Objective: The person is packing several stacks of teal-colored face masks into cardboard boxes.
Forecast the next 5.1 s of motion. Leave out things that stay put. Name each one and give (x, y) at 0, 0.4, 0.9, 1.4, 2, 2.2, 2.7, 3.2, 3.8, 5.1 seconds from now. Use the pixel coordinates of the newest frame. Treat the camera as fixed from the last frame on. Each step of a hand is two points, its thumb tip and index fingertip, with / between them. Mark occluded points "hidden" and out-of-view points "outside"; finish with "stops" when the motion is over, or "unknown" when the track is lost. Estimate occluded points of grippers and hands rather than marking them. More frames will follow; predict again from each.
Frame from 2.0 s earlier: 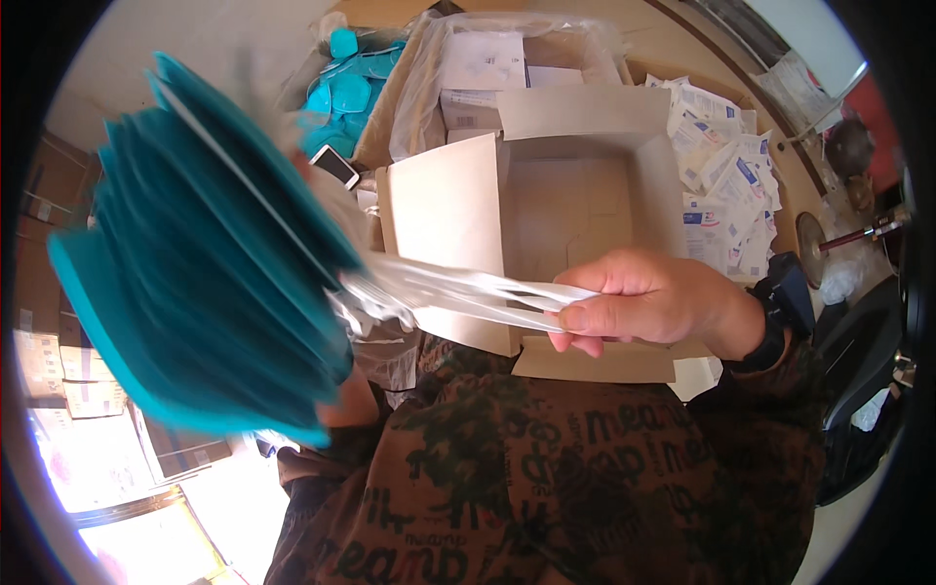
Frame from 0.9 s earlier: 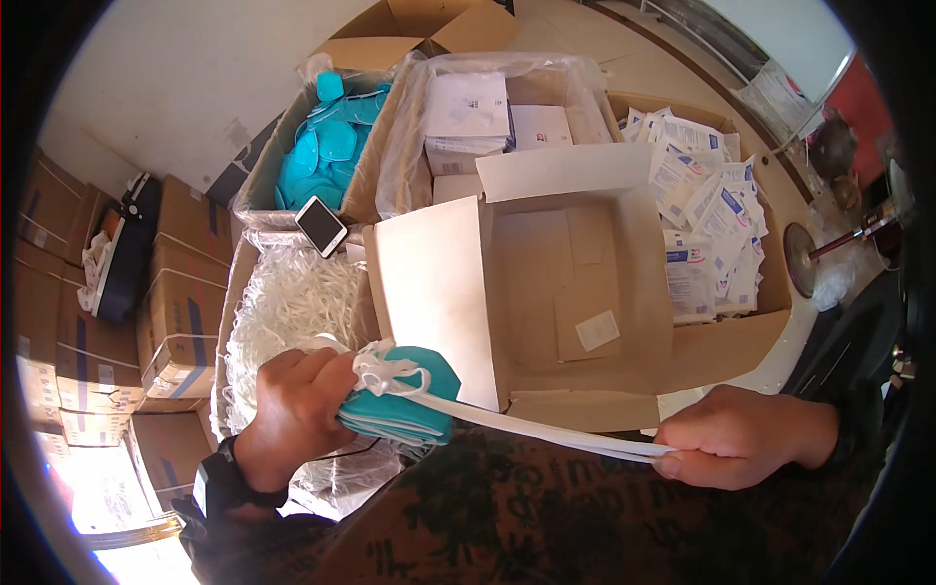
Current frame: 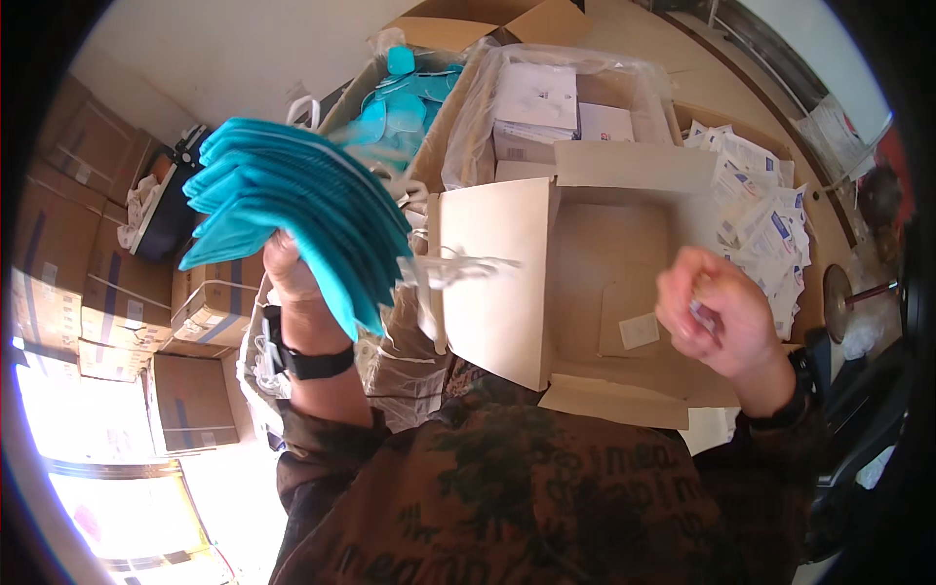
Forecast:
stack of teal face masks: (331, 269) (274, 220) (368, 148) (409, 152) (509, 363) (533, 378) (543, 366) (323, 220) (391, 168) (290, 109)
right hand: (700, 272)/(690, 307) (581, 230)/(563, 268) (506, 263)/(499, 282) (492, 298)/(488, 301) (576, 305)/(573, 318) (573, 339)/(576, 339) (573, 357)/(573, 379) (728, 388)/(728, 412) (579, 196)/(548, 224) (511, 296)/(508, 319)

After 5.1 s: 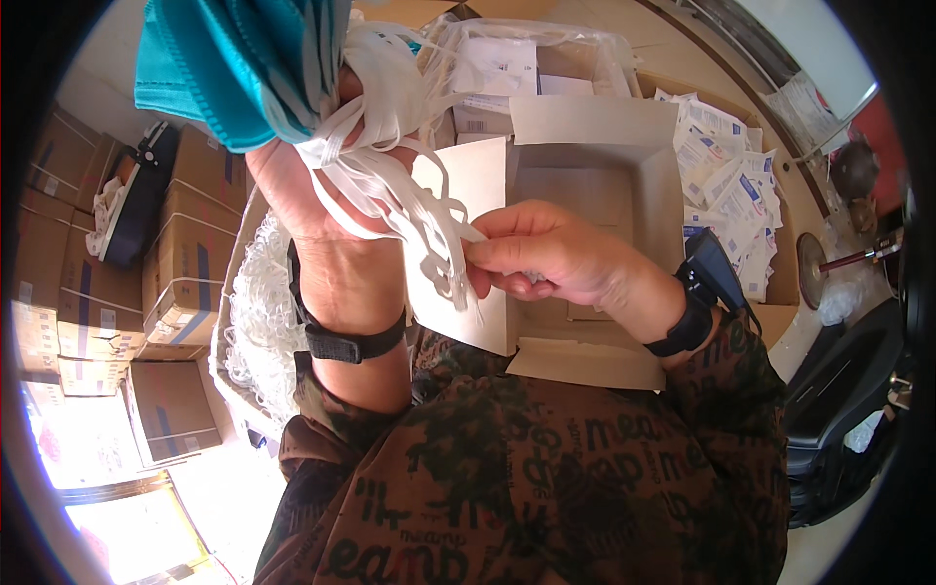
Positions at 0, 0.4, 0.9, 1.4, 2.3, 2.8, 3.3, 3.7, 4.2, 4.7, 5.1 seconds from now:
stack of teal face masks: (241, 70) (252, 60) (263, 62) (269, 57) (309, 48) (308, 54) (261, 56) (324, 43) (319, 42) (330, 44) (313, 48)
left hand: (251, 75)/(307, 42) (269, 66)/(318, 35) (268, 80)/(329, 45) (269, 78)/(319, 35) (297, 66)/(348, 39) (296, 69)/(355, 39) (262, 64)/(299, 37) (286, 68)/(346, 17) (289, 63)/(352, 15) (314, 58)/(369, 19) (304, 69)/(356, 34)
right hand: (471, 250)/(469, 276) (445, 311)/(423, 294) (488, 234)/(470, 236) (504, 228)/(490, 248) (467, 243)/(460, 244) (485, 235)/(479, 272) (545, 241)/(541, 274) (546, 230)/(531, 256) (515, 226)/(512, 227) (470, 252)/(452, 256) (448, 262)/(446, 283)

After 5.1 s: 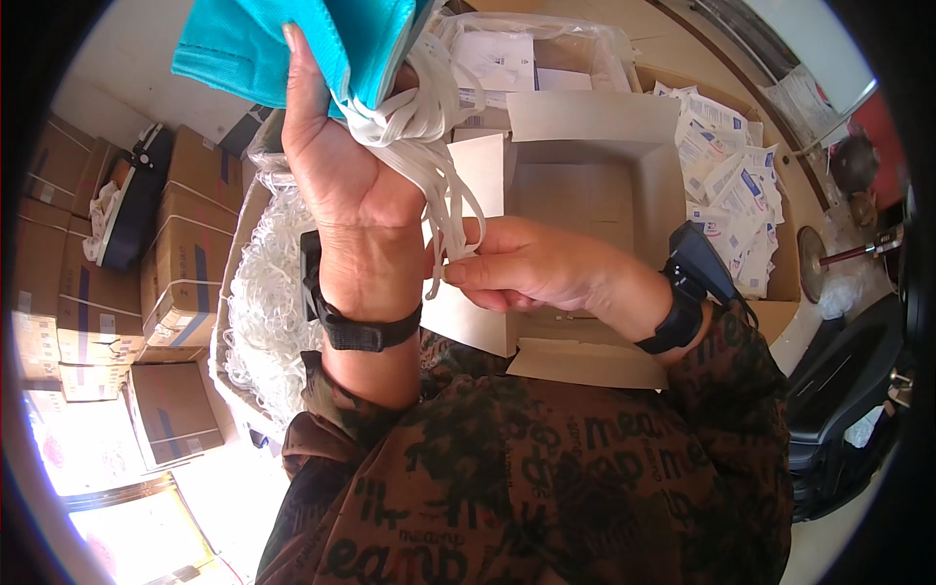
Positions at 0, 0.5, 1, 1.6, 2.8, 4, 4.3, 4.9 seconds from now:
stack of teal face masks: (300, 48) (293, 53) (206, 78) (487, 360) (383, 285) (358, 196) (421, 206) (517, 229)
left hand: (291, 71)/(344, 33) (279, 80)/(332, 46) (215, 110)/(240, 68) (422, 350)/(457, 294) (361, 276)/(333, 262) (344, 204)/(331, 171) (391, 214)/(385, 183) (506, 222)/(471, 109)
right hand: (445, 267)/(443, 288) (465, 267)/(449, 282) (498, 265)/(508, 296) (554, 326)/(574, 321) (710, 455)/(714, 449) (727, 398)/(726, 391) (765, 329)/(758, 320) (578, 223)/(563, 121)

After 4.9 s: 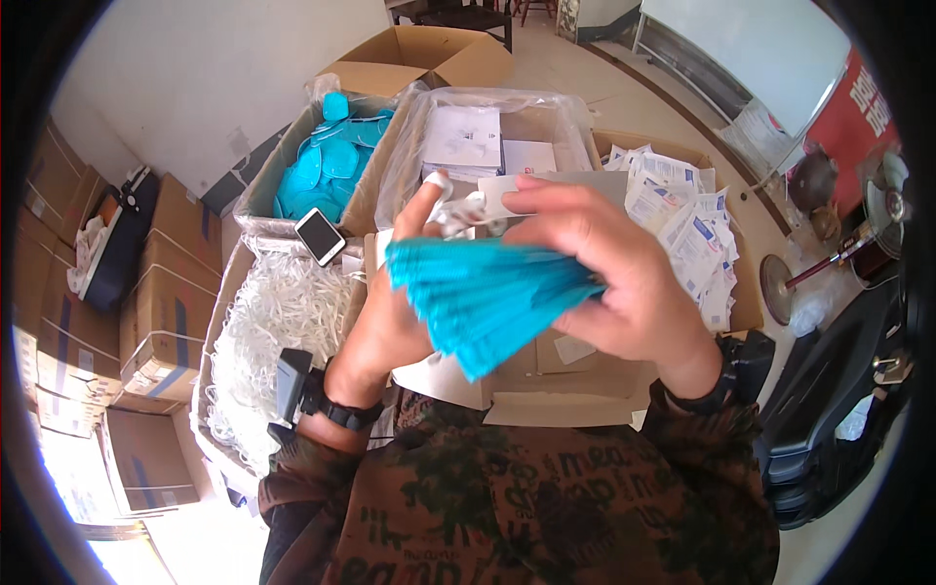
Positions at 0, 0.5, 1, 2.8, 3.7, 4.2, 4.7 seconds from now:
stack of teal face masks: (490, 297) (592, 171) (540, 228) (455, 258) (467, 265) (486, 436) (433, 392)
bunch of white elastic straps: hidden hidden hidden (489, 298) (532, 310) (577, 478) (631, 422)
left hand: (480, 291)/(451, 196) (363, 248)/(352, 213) (499, 263)/(546, 227) (422, 315)/(428, 287) (440, 316)/(441, 284) (456, 481)/(453, 475) (395, 454)/(389, 447)
right hand: (538, 289)/(525, 212) (618, 154)/(592, 122) (554, 193)/(524, 198) (492, 328)/(481, 317) (525, 343)/(510, 345) (603, 477)/(620, 465) (648, 459)/(658, 439)

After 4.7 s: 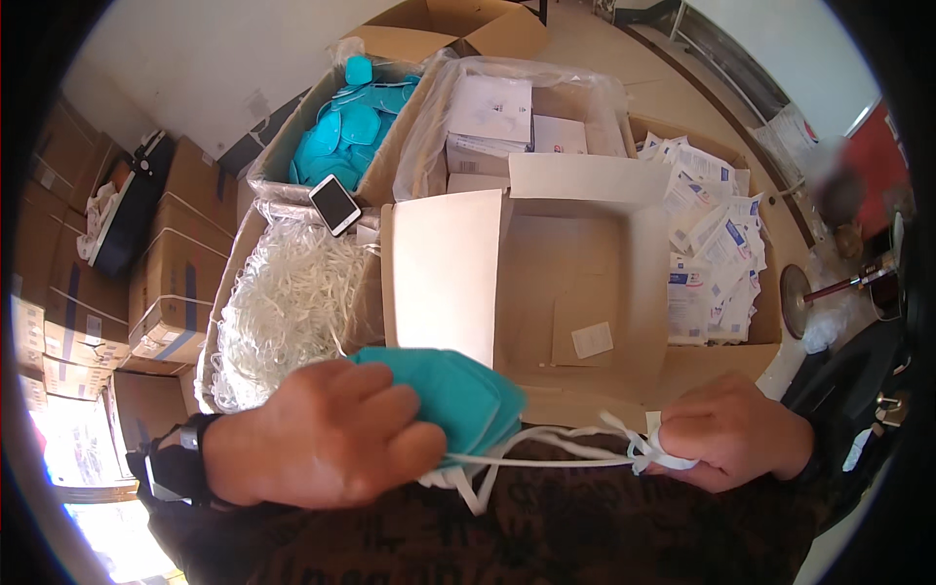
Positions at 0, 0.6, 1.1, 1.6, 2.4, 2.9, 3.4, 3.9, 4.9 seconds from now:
stack of teal face masks: (439, 398) (503, 334) (400, 312) (486, 218) (511, 361) (389, 245) (466, 207) (479, 210) (517, 338)
bunch of white elastic straps: (643, 443) (573, 340) (687, 327) (522, 266) (556, 365) (662, 282) (527, 293) (555, 278) (574, 361)
left hand: (394, 460)/(388, 456) (488, 369)/(498, 336) (364, 363)/(366, 342) (439, 278)/(453, 248) (471, 404)/(478, 373) (360, 298)/(350, 269) (425, 268)/(425, 241) (444, 269)/(441, 246) (475, 395)/(477, 373)
right hand: (655, 483)/(668, 465) (583, 386)/(549, 354) (672, 346)/(673, 346) (508, 297)/(487, 255) (577, 393)/(592, 380) (648, 294)/(635, 278) (497, 316)/(477, 300) (539, 273)/(524, 273) (594, 386)/(597, 373)

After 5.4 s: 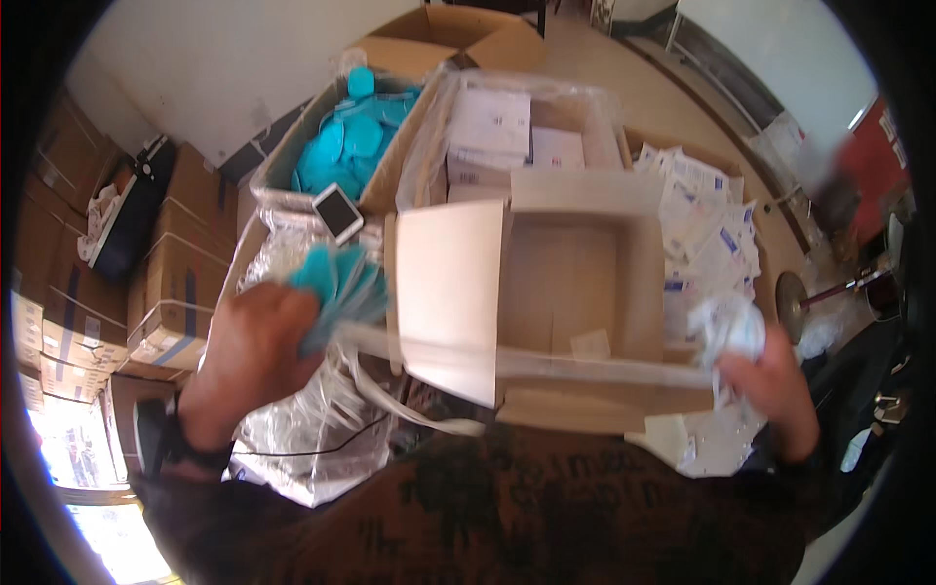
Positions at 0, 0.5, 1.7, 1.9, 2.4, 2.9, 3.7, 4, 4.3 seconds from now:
stack of teal face masks: (336, 290) (492, 188) (528, 444) (427, 398) (445, 213) (550, 244) (519, 267) (491, 282) (502, 310)
bunch of white elastic straps: (727, 333) (547, 247) (599, 486) (701, 371) (611, 261) (614, 218) (551, 324) (578, 318) (573, 355)
left hand: (318, 354)/(308, 336) (452, 254)/(458, 224) (477, 489)/(475, 480) (391, 436)/(391, 414) (424, 228)/(431, 189) (509, 340)/(516, 256) (457, 264)/(493, 243) (446, 271)/(465, 262) (457, 308)/(474, 289)
right hand: (719, 366)/(705, 348) (554, 237)/(525, 211) (623, 506)/(614, 498) (689, 406)/(678, 383) (609, 259)/(590, 246) (605, 221)/(560, 215) (529, 358)/(503, 322) (570, 317)/(546, 287) (558, 389)/(543, 375)

